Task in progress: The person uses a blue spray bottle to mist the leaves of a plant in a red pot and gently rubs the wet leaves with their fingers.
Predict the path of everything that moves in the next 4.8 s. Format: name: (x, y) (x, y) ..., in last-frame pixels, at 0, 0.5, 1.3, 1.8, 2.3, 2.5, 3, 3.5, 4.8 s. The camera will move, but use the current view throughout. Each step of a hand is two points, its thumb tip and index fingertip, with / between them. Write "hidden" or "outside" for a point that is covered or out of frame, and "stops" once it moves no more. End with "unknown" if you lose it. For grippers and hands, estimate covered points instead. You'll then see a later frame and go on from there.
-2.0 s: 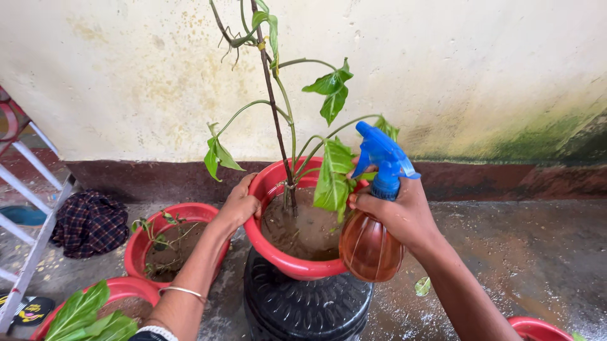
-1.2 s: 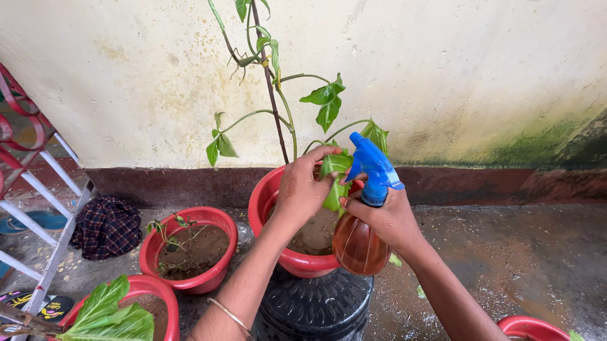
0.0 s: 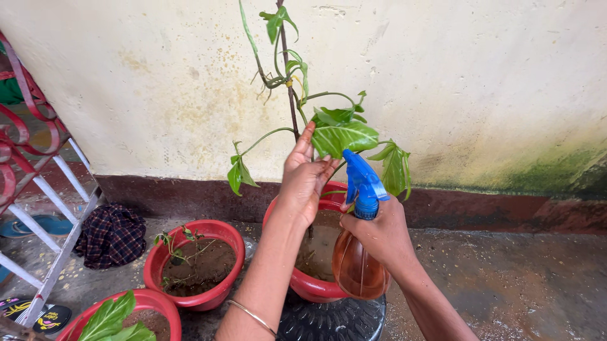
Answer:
spray bottle with blue trigger head and amber body: (362, 229) (363, 227) (362, 226) (362, 226) (362, 228) (363, 228) (362, 228) (362, 227) (384, 240)
left hand: (328, 165)/(313, 123) (326, 155)/(321, 123) (328, 167)/(325, 122) (323, 159)/(324, 130) (324, 150)/(320, 130) (321, 156)/(318, 129) (322, 160)/(323, 133) (324, 162)/(325, 134) (326, 172)/(329, 134)
right hand: (344, 218)/(348, 207) (348, 217)/(352, 207) (343, 213)/(351, 207) (345, 213)/(353, 200) (344, 214)/(353, 201) (343, 214)/(352, 199) (344, 214)/(349, 198) (343, 213)/(350, 199) (360, 228)/(355, 214)

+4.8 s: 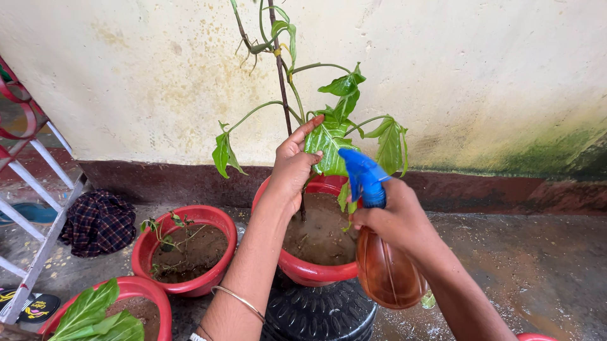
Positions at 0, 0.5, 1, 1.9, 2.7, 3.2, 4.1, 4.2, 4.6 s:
spray bottle with blue trigger head and amber body: (381, 227) (377, 210) (370, 209) (367, 202) (368, 212) stops
left hand: (321, 157)/(324, 117) (322, 155)/(325, 115) (324, 145)/(320, 101) (320, 141)/(327, 110) (317, 144)/(321, 108) (319, 145)/(322, 108) (315, 142)/(320, 107) stops
right hand: (357, 216)/(352, 201) (353, 197)/(355, 175) (348, 202)/(352, 187) (343, 195)/(344, 175) (343, 202)/(350, 185) (345, 203)/(354, 190) (338, 201)/(346, 189) (338, 200)/(344, 187) (341, 200)/(346, 181)

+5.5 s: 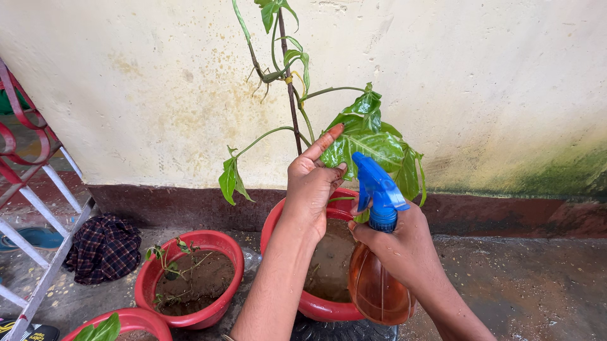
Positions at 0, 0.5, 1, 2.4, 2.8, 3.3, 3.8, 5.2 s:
left hand: (346, 173)/(341, 127) (347, 173)/(335, 124) (343, 171)/(333, 118) (331, 168)/(331, 138) (331, 167)/(330, 137) (331, 163)/(325, 136) (332, 153)/(316, 133) (338, 165)/(323, 117)

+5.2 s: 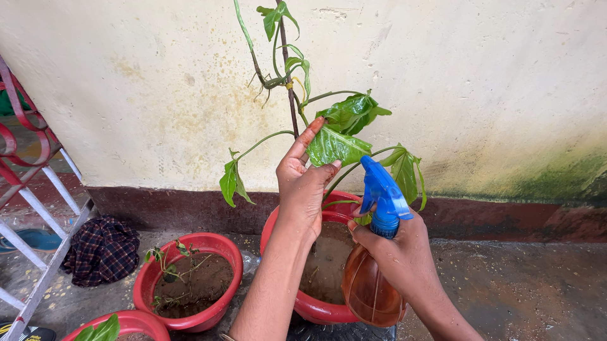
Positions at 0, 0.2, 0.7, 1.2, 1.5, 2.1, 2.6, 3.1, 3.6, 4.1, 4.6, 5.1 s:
left hand: (339, 168)/(324, 121) (343, 173)/(335, 125) (344, 173)/(337, 127) (347, 173)/(343, 130) (350, 168)/(342, 131) (341, 166)/(332, 131) (349, 173)/(348, 139) (349, 171)/(339, 130) (338, 171)/(330, 129) (329, 171)/(321, 126) (327, 172)/(318, 125) (324, 169)/(313, 122)

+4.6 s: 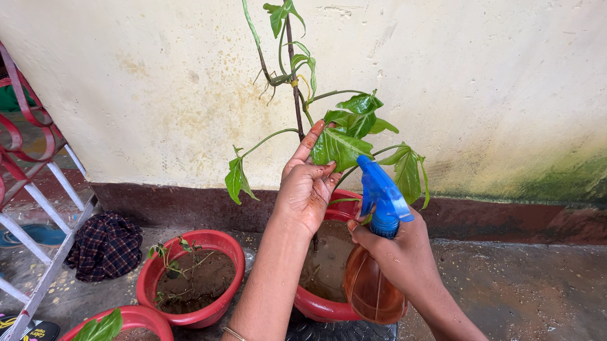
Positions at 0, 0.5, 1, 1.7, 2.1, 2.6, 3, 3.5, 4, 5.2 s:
left hand: (331, 170)/(322, 123) (328, 168)/(317, 121) (333, 174)/(329, 125) (333, 168)/(317, 123) (326, 160)/(319, 127) (316, 154)/(323, 125) (327, 167)/(328, 133) (342, 166)/(332, 154) (338, 174)/(354, 152) (335, 161)/(324, 136)

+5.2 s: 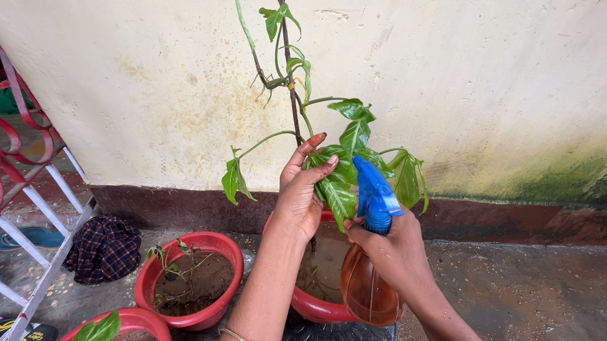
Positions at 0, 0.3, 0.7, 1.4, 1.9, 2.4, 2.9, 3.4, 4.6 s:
left hand: (334, 162)/(323, 137) (316, 158)/(308, 135) (304, 151)/(305, 136) (294, 155)/(300, 133) (321, 155)/(302, 135) (322, 158)/(314, 139) (331, 154)/(321, 133) (334, 169)/(327, 124) (332, 161)/(312, 120)
right hand: (349, 228)/(358, 224) (341, 228)/(356, 220) (339, 231)/(353, 223) (337, 232)/(346, 212) (344, 229)/(357, 218) (350, 229)/(357, 223) (349, 226)/(352, 214) (353, 229)/(354, 214) (349, 231)/(353, 222)

